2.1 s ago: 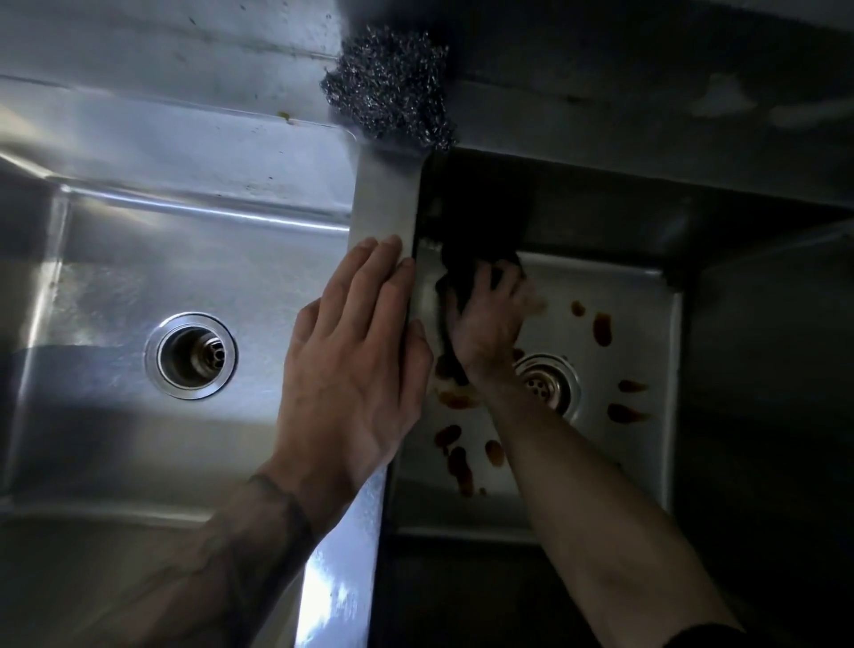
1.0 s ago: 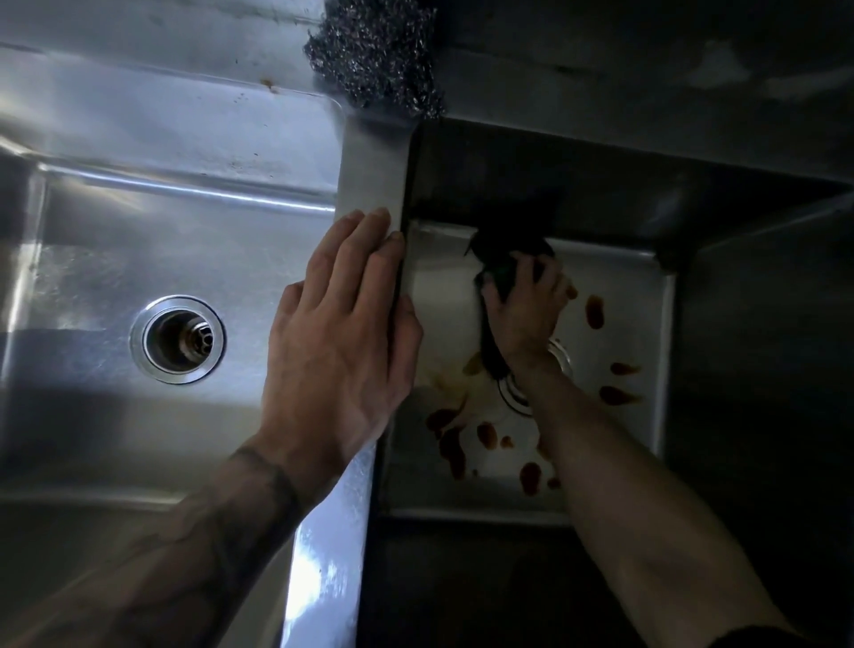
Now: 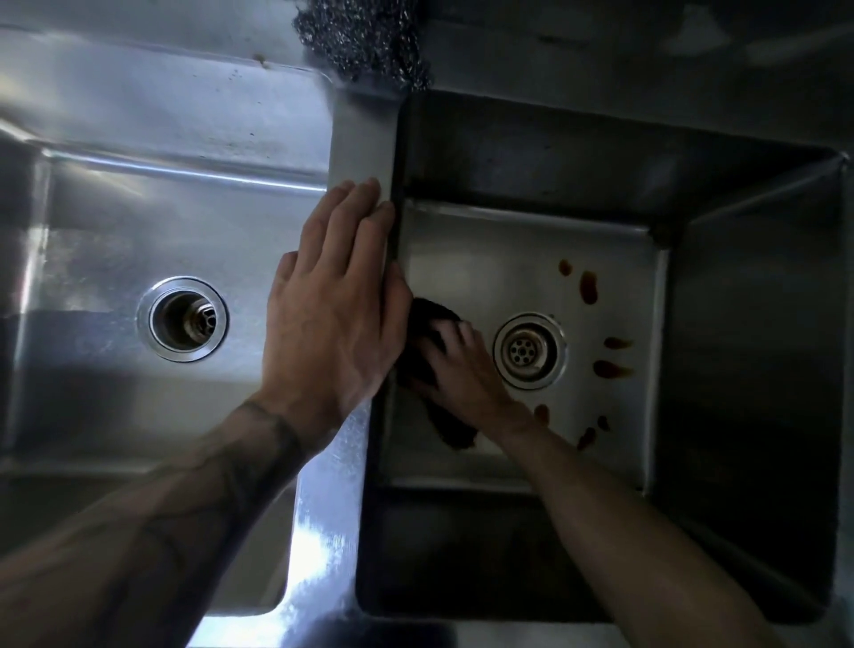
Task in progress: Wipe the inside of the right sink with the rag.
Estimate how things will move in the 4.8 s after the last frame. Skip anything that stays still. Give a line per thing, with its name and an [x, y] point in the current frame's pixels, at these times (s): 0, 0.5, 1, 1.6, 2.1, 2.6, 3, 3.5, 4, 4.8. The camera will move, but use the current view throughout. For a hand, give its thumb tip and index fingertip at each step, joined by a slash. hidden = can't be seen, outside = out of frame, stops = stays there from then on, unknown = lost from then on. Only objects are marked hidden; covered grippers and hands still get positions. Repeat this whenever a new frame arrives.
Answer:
dark green rag: [430, 354] [453, 331] [455, 314] [413, 385] [452, 369] [445, 351] [416, 403] [443, 409] [431, 428] [476, 415]
left hand: [386, 265]/[378, 214] [386, 263]/[378, 212] [386, 259]/[376, 214] [385, 268]/[379, 215] [382, 269]/[378, 215] [383, 265]/[377, 211] [377, 307]/[367, 251] [376, 363]/[358, 289] stops
right hand: [410, 371]/[417, 334] [442, 346]/[452, 312] [440, 321]/[462, 297] [407, 413]/[412, 374] [443, 387]/[449, 355] [435, 365]/[451, 334] [406, 442]/[416, 399] [447, 449]/[449, 407] [439, 457]/[437, 416] [485, 444]/[482, 409]

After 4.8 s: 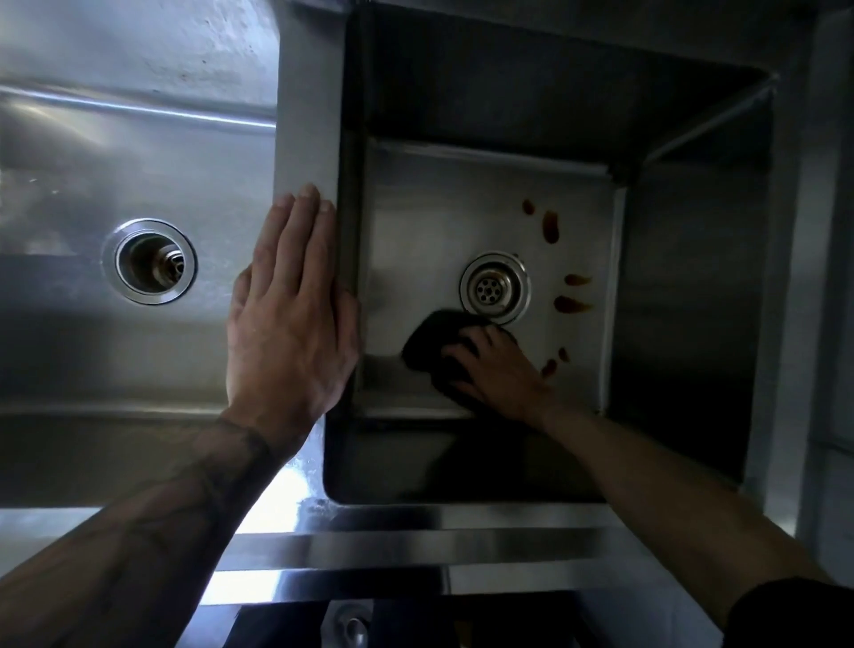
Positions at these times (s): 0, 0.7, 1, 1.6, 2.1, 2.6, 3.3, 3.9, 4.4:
dark green rag: [444, 350] [459, 374] [467, 367] [495, 319] [499, 328] [495, 375] [546, 331] [541, 345] [576, 291]
right hand: [453, 376]/[450, 345] [475, 404]/[467, 372] [477, 406]/[471, 373] [491, 342]/[498, 314] [492, 358]/[502, 331] [516, 417]/[507, 380] [534, 359]/[552, 332] [542, 369]/[553, 341] [563, 307]/[589, 291]

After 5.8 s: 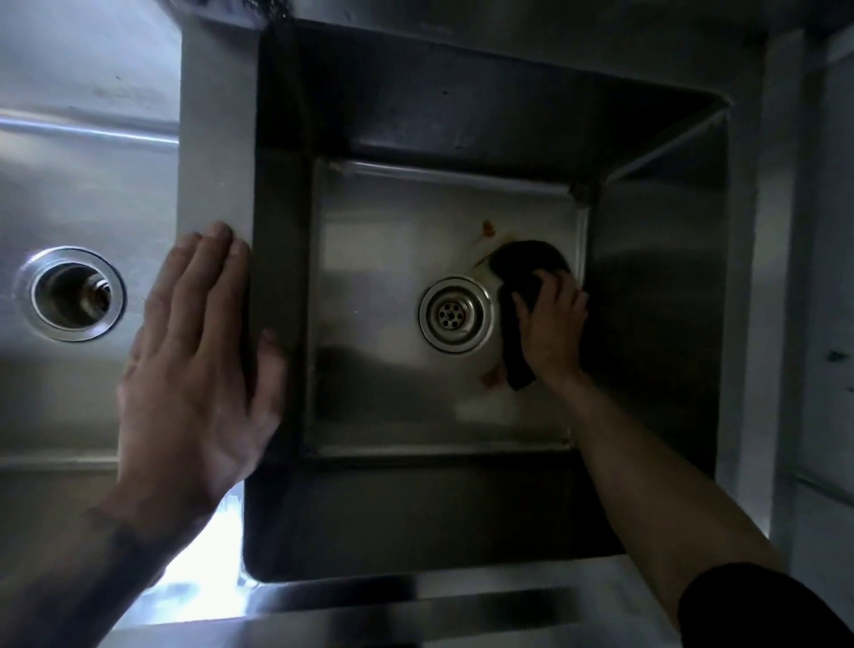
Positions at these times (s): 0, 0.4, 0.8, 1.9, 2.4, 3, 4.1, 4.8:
dark green rag: [524, 291] [525, 267] [506, 251] [504, 272] [441, 315] [430, 303] [469, 242] [439, 353]
right hand: [519, 296]/[541, 278] [522, 270]/[544, 254] [501, 252]/[521, 233] [491, 281]/[519, 262] [459, 288]/[482, 262] [435, 299]/[473, 297] [484, 238]/[524, 220] [450, 390]/[458, 357]

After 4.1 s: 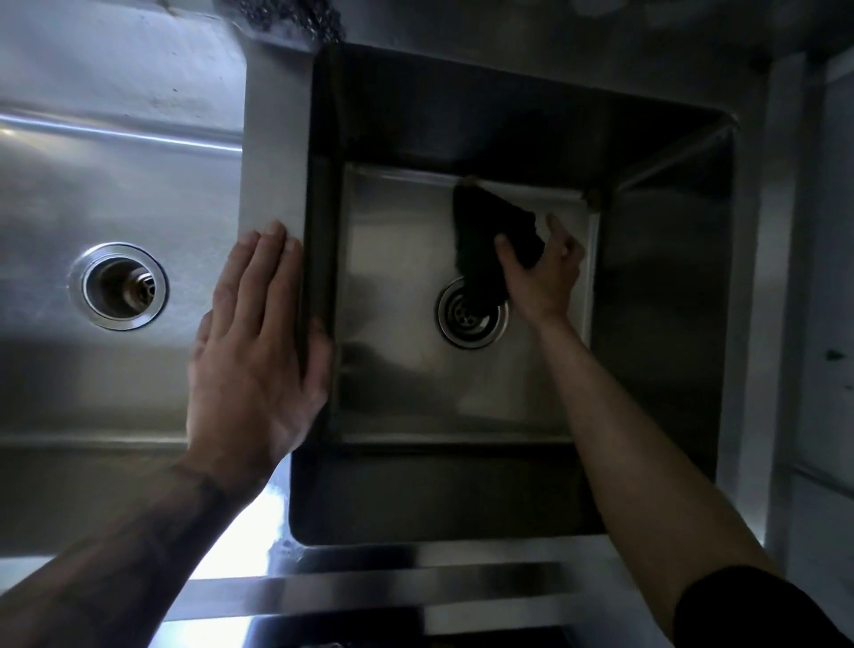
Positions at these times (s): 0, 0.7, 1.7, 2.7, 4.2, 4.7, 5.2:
dark green rag: [487, 243] [456, 348] [334, 204] [328, 247] [322, 327] [318, 416] [326, 399]
left hand: [308, 312]/[280, 242] [307, 314]/[280, 242] [287, 251]/[277, 211] [276, 281]/[274, 225] [276, 295]/[271, 236] stops
right hand: [501, 240]/[539, 224] [465, 383]/[474, 352] [338, 142]/[332, 150] [319, 193]/[313, 198] [315, 319]/[302, 318] [310, 362]/[302, 362] [315, 375]/[303, 377]

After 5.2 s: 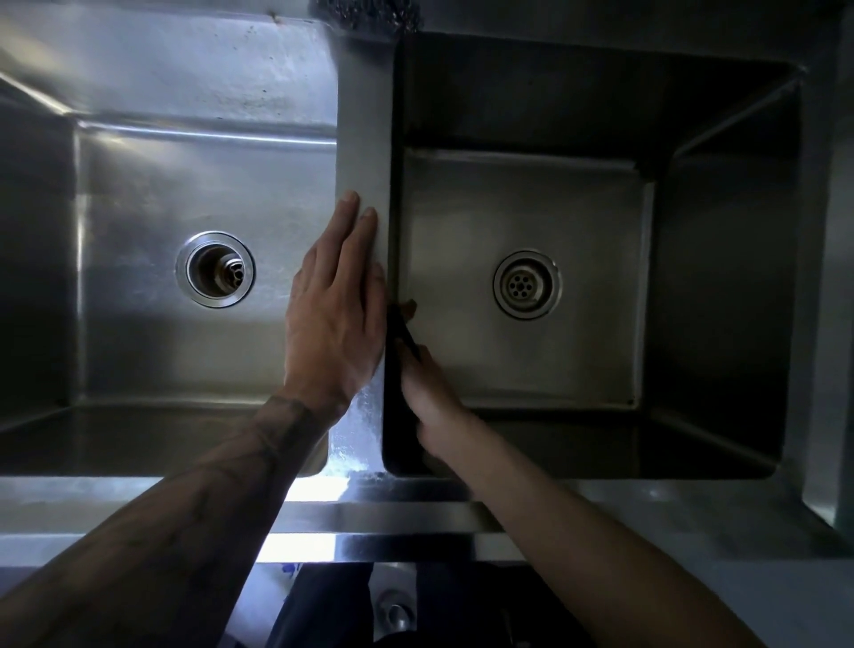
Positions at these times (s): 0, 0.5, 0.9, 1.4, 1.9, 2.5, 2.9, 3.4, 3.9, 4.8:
dark green rag: [400, 361] [404, 326] [407, 168] [401, 349] [428, 433] [455, 432] [481, 439] [486, 439] [479, 431] [527, 424]
left hand: [367, 261]/[363, 208] [366, 261]/[362, 210] [368, 260]/[362, 209] [370, 264]/[366, 213] [388, 422]/[360, 369] [402, 443]/[363, 388] stops
right hand: [391, 338]/[379, 342] [385, 292]/[381, 298] [398, 107]/[398, 132] [396, 351]/[390, 351] [406, 438]/[399, 432] [454, 427]/[446, 417] [471, 439]/[472, 430] [499, 442]/[500, 440] [483, 432]/[484, 427] [527, 433]/[525, 427]

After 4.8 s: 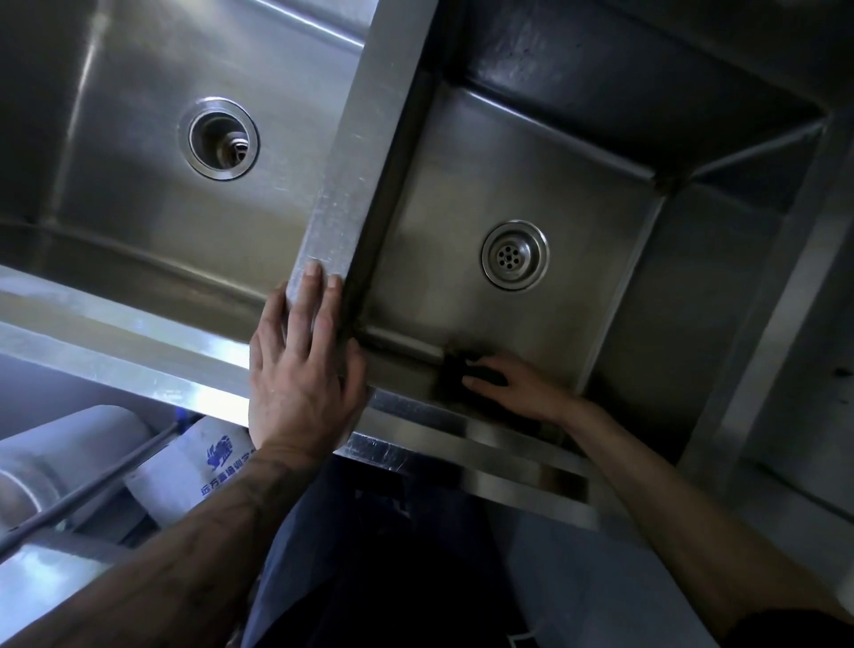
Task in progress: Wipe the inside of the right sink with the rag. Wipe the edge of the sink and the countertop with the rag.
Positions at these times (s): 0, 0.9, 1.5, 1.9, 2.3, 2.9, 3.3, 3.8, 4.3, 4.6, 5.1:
dark green rag: [470, 378] [520, 404] [502, 385] [354, 330] [510, 396] [445, 356] [537, 320] [580, 356] [632, 404] [629, 403] [642, 402]
left hand: [345, 341]/[323, 276] [343, 341]/[323, 277] [342, 341]/[320, 279] [344, 340]/[321, 278] [344, 339]/[322, 278] [365, 342]/[360, 286] [547, 355]/[521, 307] [591, 378]/[562, 343] [660, 377]/[633, 380] [642, 359]/[597, 353] [666, 354]/[626, 354]
right hand: [467, 384]/[467, 382] [532, 416]/[529, 407] [485, 371]/[497, 367] [344, 328]/[348, 326] [509, 406]/[509, 398] [443, 362]/[446, 342] [575, 325]/[550, 314] [796, 430]/[820, 433] [767, 420]/[773, 416] [759, 415]/[775, 416] [763, 414]/[774, 417]

